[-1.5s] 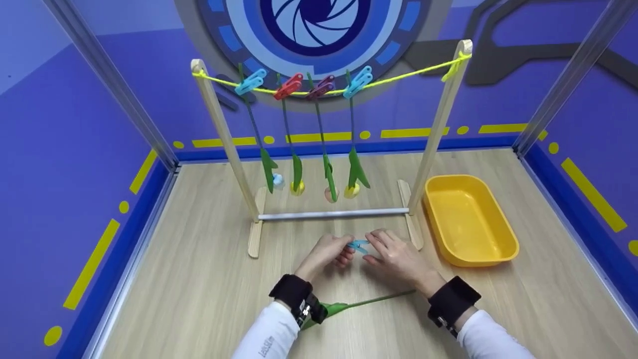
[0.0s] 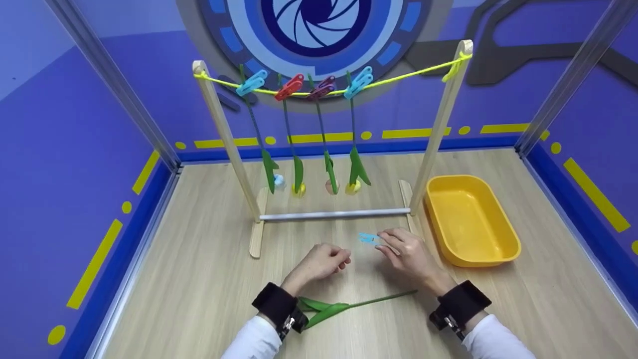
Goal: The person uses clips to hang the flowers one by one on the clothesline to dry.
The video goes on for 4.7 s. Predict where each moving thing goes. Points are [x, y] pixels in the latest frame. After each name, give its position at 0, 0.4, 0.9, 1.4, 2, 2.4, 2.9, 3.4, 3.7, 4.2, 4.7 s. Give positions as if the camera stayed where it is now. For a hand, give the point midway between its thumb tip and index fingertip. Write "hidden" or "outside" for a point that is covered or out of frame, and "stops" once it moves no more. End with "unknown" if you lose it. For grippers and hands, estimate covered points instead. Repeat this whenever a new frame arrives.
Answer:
light blue clip: [369, 239] [373, 238] [378, 235] [379, 236] [380, 237] [386, 233] [392, 229] [396, 224] [401, 221] [397, 223] [402, 221]
white tulip with green stem: [348, 306] [348, 306] [348, 306] [352, 305] [353, 302] [343, 289] [333, 271] [327, 248] [330, 230] [349, 199] [370, 170]
left hand: [352, 260] [358, 273] [363, 301] [353, 310] [351, 306] [351, 295] [340, 277] [336, 254] [339, 237] [358, 206] [377, 178]
right hand: [380, 244] [385, 243] [389, 243] [389, 244] [392, 245] [397, 240] [403, 236] [407, 231] [411, 228] [408, 229] [413, 226]

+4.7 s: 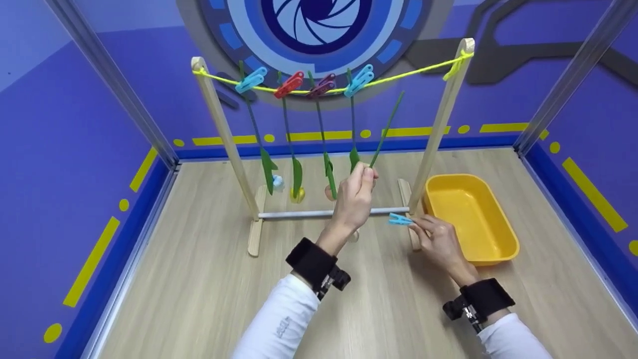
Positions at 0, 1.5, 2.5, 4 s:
light blue clip: [401, 219] [425, 183] [420, 84] [396, 78]
white tulip with green stem: [370, 169] [378, 145] stops
left hand: [377, 177] [385, 153] stops
right hand: [412, 225] [438, 190] [442, 84] [411, 74]

